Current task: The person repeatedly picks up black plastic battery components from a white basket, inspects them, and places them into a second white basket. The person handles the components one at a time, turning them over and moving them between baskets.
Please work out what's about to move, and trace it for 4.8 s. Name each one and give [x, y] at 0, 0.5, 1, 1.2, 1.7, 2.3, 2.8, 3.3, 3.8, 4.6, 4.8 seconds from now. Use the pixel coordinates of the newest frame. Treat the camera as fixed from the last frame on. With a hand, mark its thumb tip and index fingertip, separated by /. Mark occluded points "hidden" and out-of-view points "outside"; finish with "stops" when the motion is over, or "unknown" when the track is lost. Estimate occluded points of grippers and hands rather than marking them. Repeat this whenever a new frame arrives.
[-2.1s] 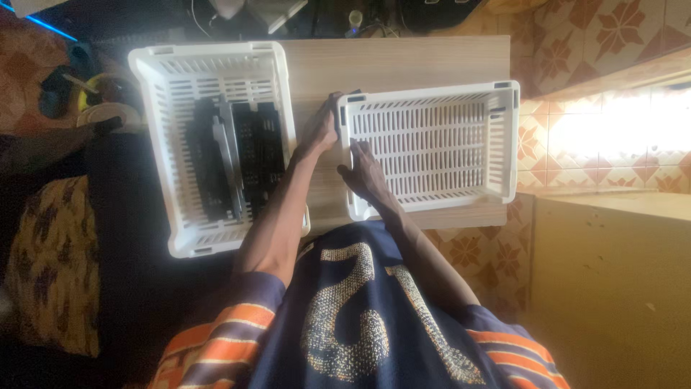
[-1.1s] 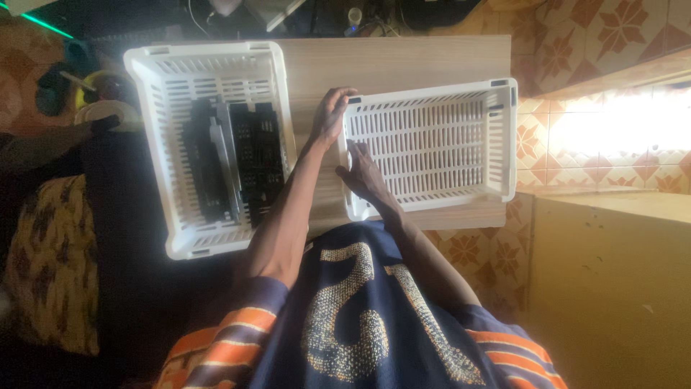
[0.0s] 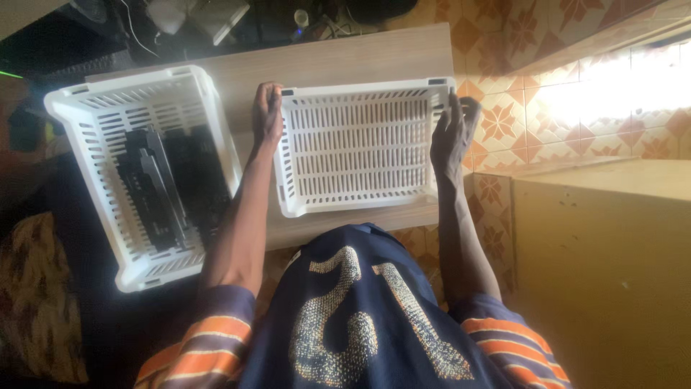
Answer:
small black plastic caster piece: hidden hidden hidden hidden [204, 243] [221, 228] [219, 231] [300, 223] [446, 219] [457, 173] [460, 172]
left hand: [277, 88]/[280, 89] [278, 88]/[273, 81] [278, 108]/[257, 94] [262, 171]/[264, 159] [189, 235]/[189, 231] [206, 229]/[205, 215] [218, 227]/[223, 222] [279, 211]/[285, 203] [423, 207]/[418, 183] [447, 199]/[443, 166] [452, 199]/[448, 167]
right hand: [448, 110]/[452, 90] [450, 116]/[453, 89] [423, 129]/[447, 102] [354, 157]/[359, 136] [205, 229]/[201, 228] [216, 228]/[208, 222] [204, 263]/[200, 223] [293, 228]/[298, 205] [436, 225]/[449, 205] [448, 182]/[453, 160] [447, 179]/[455, 157]

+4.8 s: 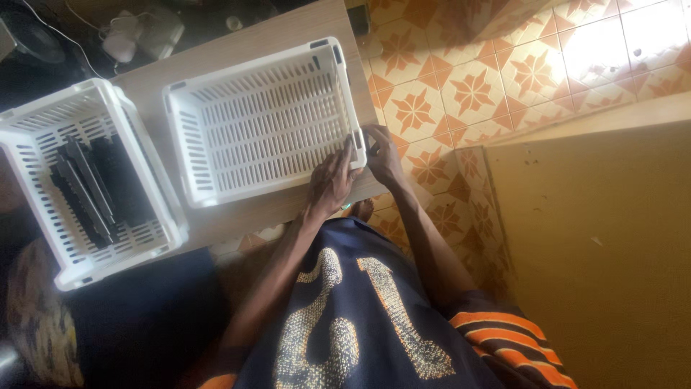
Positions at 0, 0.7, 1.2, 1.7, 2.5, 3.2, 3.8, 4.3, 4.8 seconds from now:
empty white slotted plastic basket: [266, 123] [267, 122] [268, 124] [275, 130] [275, 130] [275, 130] [275, 130] [267, 131] [255, 134]
small black plastic caster piece: hidden hidden hidden hidden hidden [130, 196] [192, 228] [180, 210] [190, 203]
left hand: [361, 170]/[347, 137] [365, 172]/[351, 141] [364, 172]/[351, 141] [353, 184]/[347, 156] [128, 204]/[110, 195] [133, 206]/[123, 199] [193, 240]/[190, 228] [177, 212]/[174, 206] [195, 199]/[188, 188]
right hand: [358, 151]/[360, 127] [360, 156]/[359, 131] [379, 152]/[370, 134] [372, 165]/[360, 153] [192, 210]/[189, 203] [199, 217]/[196, 204] [197, 222]/[198, 210] [199, 220]/[202, 212] [192, 222]/[193, 211]

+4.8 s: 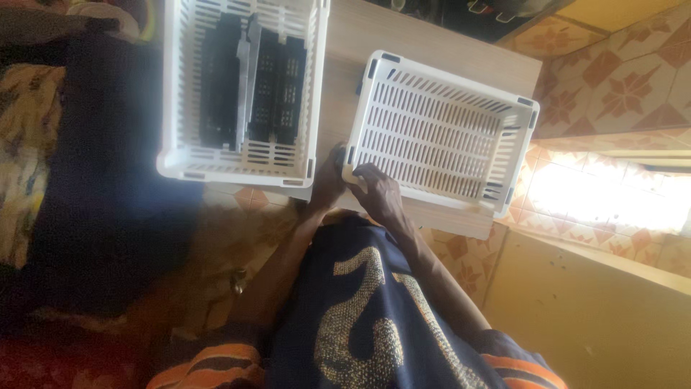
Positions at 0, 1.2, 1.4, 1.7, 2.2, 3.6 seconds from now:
left hand: [350, 159]/[344, 142] [342, 150]/[343, 139] [344, 146]/[346, 136] [349, 152]/[354, 139] [339, 153]/[340, 138] [381, 118]/[387, 107]
right hand: [350, 183]/[356, 172] [352, 184]/[359, 174] [352, 184]/[358, 173] [354, 182]/[360, 172] [353, 185]/[360, 173] [476, 178]/[529, 159]

